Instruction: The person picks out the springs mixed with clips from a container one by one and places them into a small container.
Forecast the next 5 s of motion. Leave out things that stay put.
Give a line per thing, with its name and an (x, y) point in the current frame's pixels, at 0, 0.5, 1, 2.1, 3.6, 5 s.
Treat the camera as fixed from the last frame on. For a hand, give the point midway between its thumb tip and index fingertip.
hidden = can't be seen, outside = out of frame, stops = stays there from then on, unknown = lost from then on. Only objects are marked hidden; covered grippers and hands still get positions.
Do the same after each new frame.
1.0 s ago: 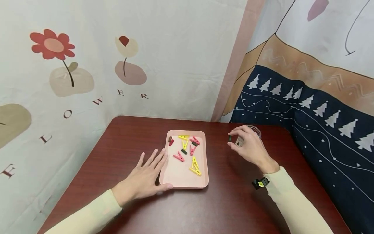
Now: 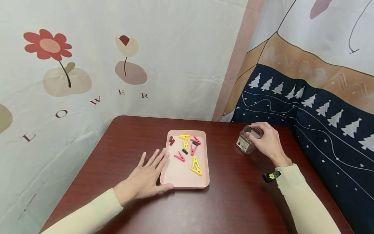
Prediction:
right hand: (244, 130) (247, 129) (246, 130) (245, 128) (231, 131) (201, 141)

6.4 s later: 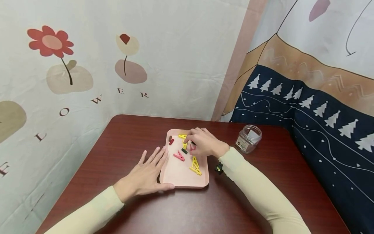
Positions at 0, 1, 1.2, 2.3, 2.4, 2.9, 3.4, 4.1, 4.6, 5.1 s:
small dark green spring: (184, 151) (184, 150) (184, 150) (185, 149) (185, 149) (186, 149) (189, 149) (195, 147) (201, 145) (208, 142)
right hand: (182, 149) (179, 152) (179, 152) (180, 151) (180, 151) (181, 152) (184, 152) (190, 149) (196, 146) (203, 143)

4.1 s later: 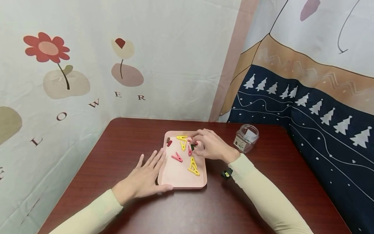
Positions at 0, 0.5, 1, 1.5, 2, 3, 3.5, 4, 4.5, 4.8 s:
small dark green spring: (192, 148) (198, 146) (205, 142) (214, 138) (224, 136) (245, 130) (249, 131) (249, 130) hidden hidden
right hand: (187, 150) (193, 147) (200, 144) (209, 140) (220, 137) (242, 130) stops

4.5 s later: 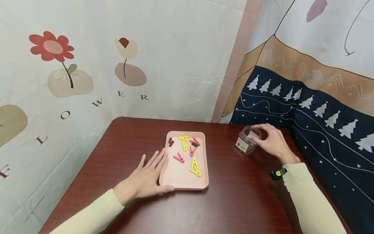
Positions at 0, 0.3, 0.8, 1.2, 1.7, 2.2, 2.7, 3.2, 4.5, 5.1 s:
right hand: (246, 132) (246, 133) (241, 133) (234, 134) (219, 135) (206, 135) (196, 136) (188, 143) (187, 146) (186, 145)

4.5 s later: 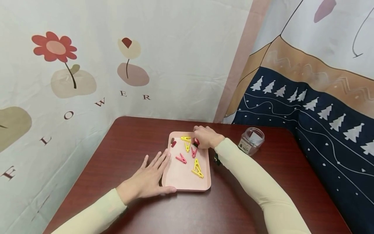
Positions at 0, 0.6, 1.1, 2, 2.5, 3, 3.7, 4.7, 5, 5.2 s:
small dark green spring: (196, 145) (196, 144) (197, 143) (209, 141) (222, 138) (237, 134) (252, 132) (253, 134) hidden hidden
right hand: (189, 147) (189, 146) (191, 145) (205, 142) (217, 139) (233, 135) (248, 133) stops

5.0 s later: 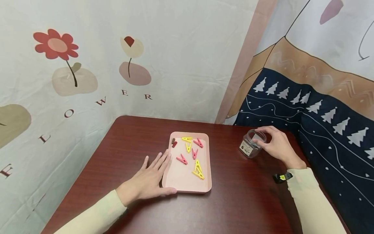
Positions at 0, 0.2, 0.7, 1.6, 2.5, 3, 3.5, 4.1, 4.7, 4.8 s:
right hand: (251, 136) (250, 135) (250, 136) (241, 138) (219, 139) (209, 138) (201, 139) (188, 140) (180, 139) (178, 139)

